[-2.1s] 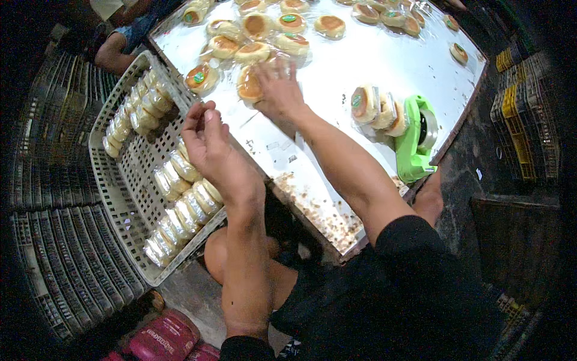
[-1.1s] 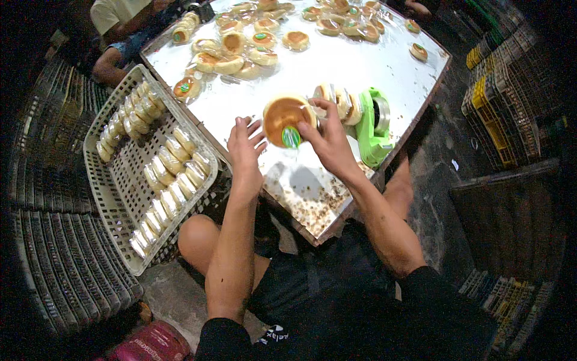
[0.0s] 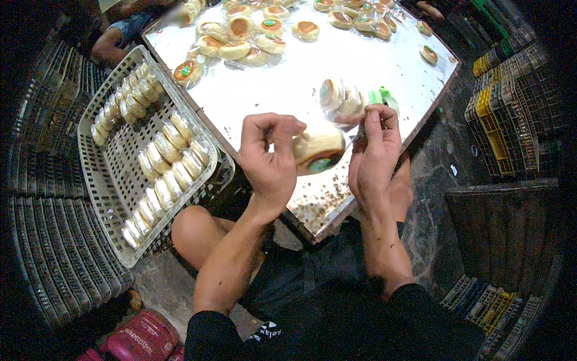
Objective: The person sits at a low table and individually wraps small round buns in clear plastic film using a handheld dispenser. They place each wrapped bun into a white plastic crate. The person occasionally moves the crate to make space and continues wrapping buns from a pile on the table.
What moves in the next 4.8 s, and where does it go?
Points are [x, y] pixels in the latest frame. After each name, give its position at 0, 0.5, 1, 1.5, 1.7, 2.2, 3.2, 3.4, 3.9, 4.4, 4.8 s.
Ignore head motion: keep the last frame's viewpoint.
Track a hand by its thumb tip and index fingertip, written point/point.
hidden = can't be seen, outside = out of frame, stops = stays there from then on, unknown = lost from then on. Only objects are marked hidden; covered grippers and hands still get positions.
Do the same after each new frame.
plastic-wrapped round bun: [316, 150] [319, 172] [289, 160] [306, 176] [306, 170] [316, 156] [313, 157] [316, 141] [318, 87] stops
plastic-wrapped round bun: [270, 43] [270, 43] [270, 43] [270, 43] [270, 43] [270, 43] [270, 43] [270, 43] [270, 43] [271, 36] [292, 77]
left hand: [298, 118]/[289, 123] [317, 168]/[265, 150] [291, 133]/[290, 137] [302, 137]/[265, 105] [305, 142]/[277, 119] [297, 132]/[285, 130] [304, 128]/[295, 130] [287, 103]/[284, 102] [327, 84]/[309, 78] [248, 81]/[237, 82] [278, 94]/[274, 88]
right hand: [372, 110]/[367, 108] [383, 124]/[374, 119] [301, 160]/[302, 131] [311, 154]/[313, 141] [319, 161]/[317, 150] [375, 131]/[380, 117] [324, 138]/[338, 119] [329, 131]/[320, 125] [322, 52]/[322, 49] [275, 47]/[282, 36] [317, 91]/[324, 77]

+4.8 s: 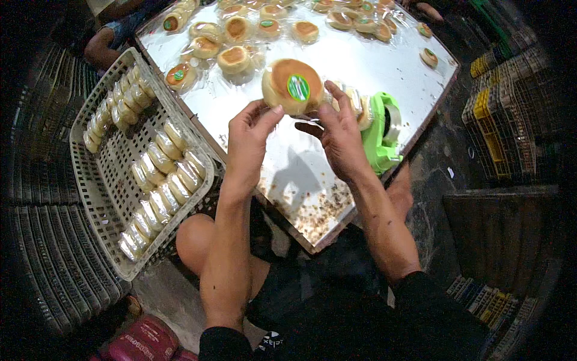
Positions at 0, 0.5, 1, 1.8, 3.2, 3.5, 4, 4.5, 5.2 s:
plastic-wrapped round bun: [292, 87] [330, 174] [316, 196] [313, 206] [325, 174] [321, 170] [285, 98] [302, 98] [302, 98]
plastic-wrapped round bun: [234, 60] [234, 60] [234, 60] [234, 60] [234, 60] [234, 60] [234, 60] [234, 60] [322, 185]
left hand: [277, 107]/[273, 98] [293, 126]/[301, 126] [276, 154]/[259, 138] [306, 156]/[276, 127] [312, 144]/[301, 143] [309, 146]/[299, 147] [294, 101]/[280, 95] [247, 119]/[208, 100] [286, 135]/[288, 126]
right hand: [319, 104]/[324, 86] [353, 130]/[347, 127] [359, 140]/[354, 136] [317, 172]/[317, 152] [387, 171]/[382, 178] [323, 161]/[326, 147] [323, 114]/[331, 100] [242, 80]/[240, 82] [338, 152]/[337, 146]

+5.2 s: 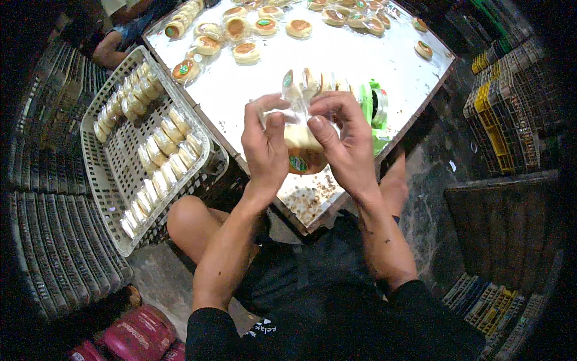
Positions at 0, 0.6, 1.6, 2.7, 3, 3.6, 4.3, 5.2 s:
plastic-wrapped round bun: [309, 85] [309, 85] [309, 85] [309, 85] [309, 85] [309, 85] [297, 82] [111, 178]
plastic-wrapped round bun: [292, 85] [292, 85] [292, 85] [292, 85] [292, 85] [292, 85] [283, 82] [106, 185]
plastic-wrapped round bun: [305, 150] [296, 170] [304, 171] [297, 148] [311, 143] [304, 149] [277, 81] [102, 189]
stack of wrapped buns: [333, 86] [333, 86] [333, 86] [333, 86] [333, 86] [333, 86] [319, 83] [116, 169]
left hand: [269, 102]/[275, 100] [271, 102]/[262, 109] [296, 127]/[262, 96] [278, 124]/[265, 117] [296, 117]/[286, 113] [298, 129]/[285, 125] [291, 73]/[263, 62] [122, 191]/[103, 169]
right hand: [317, 117]/[318, 114] [346, 112]/[337, 108] [310, 142]/[310, 128] [383, 129]/[393, 123] [390, 129]/[392, 134] [313, 139]/[325, 121] [335, 94]/[345, 77] [133, 174]/[109, 154]

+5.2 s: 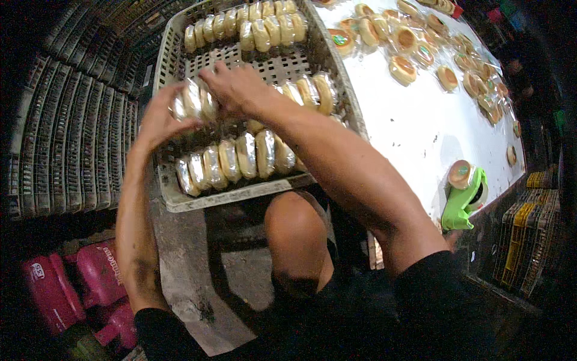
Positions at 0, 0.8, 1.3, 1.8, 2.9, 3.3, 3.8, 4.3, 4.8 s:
plastic-wrapped round bun: [402, 69] [400, 74] [457, 181] [450, 232] [434, 202] [440, 216] [467, 198] [435, 206] [420, 204]
left hand: [200, 123]/[188, 83] [377, 102]/[378, 58] [483, 154]/[470, 148] [470, 181]/[461, 191] [453, 174]/[455, 159] [465, 191]/[454, 141] [470, 198]/[465, 199] [445, 183]/[441, 178] [430, 182]/[424, 179]
right hand: [225, 111]/[207, 70] [405, 85]/[413, 84] [478, 191]/[476, 176] [498, 224]/[495, 217] [445, 194]/[458, 181] [460, 201]/[471, 191] [473, 205]/[477, 210] [466, 215]/[462, 218] [448, 220]/[441, 222]

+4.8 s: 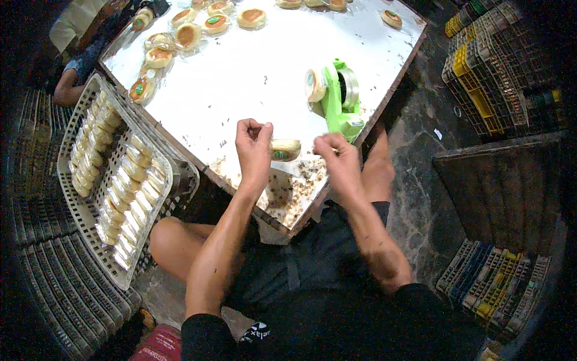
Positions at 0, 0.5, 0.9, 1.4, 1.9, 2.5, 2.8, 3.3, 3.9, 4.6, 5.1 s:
plastic-wrapped round bun: [285, 150] [279, 128] [308, 82] [304, 82] stops
plastic-wrapped round bun: [252, 18] [252, 18] [252, 18] [261, 11] [277, 109] [274, 163] [261, 147] [258, 162] [261, 161] [262, 138] [279, 146]
left hand: [269, 126]/[262, 129] [254, 99]/[251, 96] [307, 65]/[298, 66] [247, 45]/[249, 47] [236, 66]/[248, 70] [265, 132]/[246, 117] [242, 122]/[248, 122] [220, 123]/[230, 129] [248, 127]/[226, 96] [262, 131]/[249, 130] [270, 118]/[254, 116]
right hand: [321, 141]/[321, 148] [284, 116]/[286, 108] [304, 41]/[308, 36] [255, 21]/[272, 7] [289, 74]/[286, 76] [297, 104]/[291, 103] [257, 146]/[262, 111] [267, 126]/[288, 98] [267, 140]/[265, 123] [280, 125]/[283, 124] [358, 109]/[359, 121]

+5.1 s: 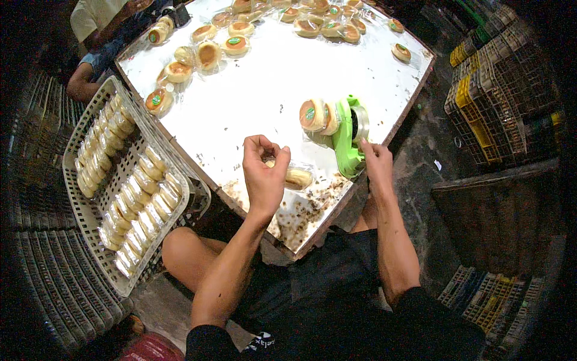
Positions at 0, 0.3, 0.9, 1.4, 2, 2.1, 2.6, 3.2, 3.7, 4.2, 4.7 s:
plastic-wrapped round bun: [293, 177] [296, 178] [289, 178] [299, 110] stops
plastic-wrapped round bun: [207, 56] [207, 56] [207, 56] [207, 56] [202, 94] [225, 102] [286, 186] [282, 199] [266, 196] [256, 186] [282, 202]
left hand: [286, 150]/[272, 147] [285, 151]/[272, 148] [275, 136]/[265, 137] [286, 96]/[277, 97] [227, 137]/[186, 109] [236, 130]/[206, 106] [259, 145]/[263, 147] [237, 145]/[247, 151] [275, 179]/[226, 158] [254, 158]/[250, 154] [273, 167]/[240, 132]
right hand: [365, 144]/[364, 154] [361, 174]/[360, 183] [297, 163]/[288, 160] [304, 76]/[302, 75] [216, 87]/[212, 84] [246, 87]/[251, 66] [306, 160]/[306, 153] [322, 146]/[320, 141] [309, 144]/[305, 139] [267, 183]/[267, 154] [286, 173]/[281, 158]

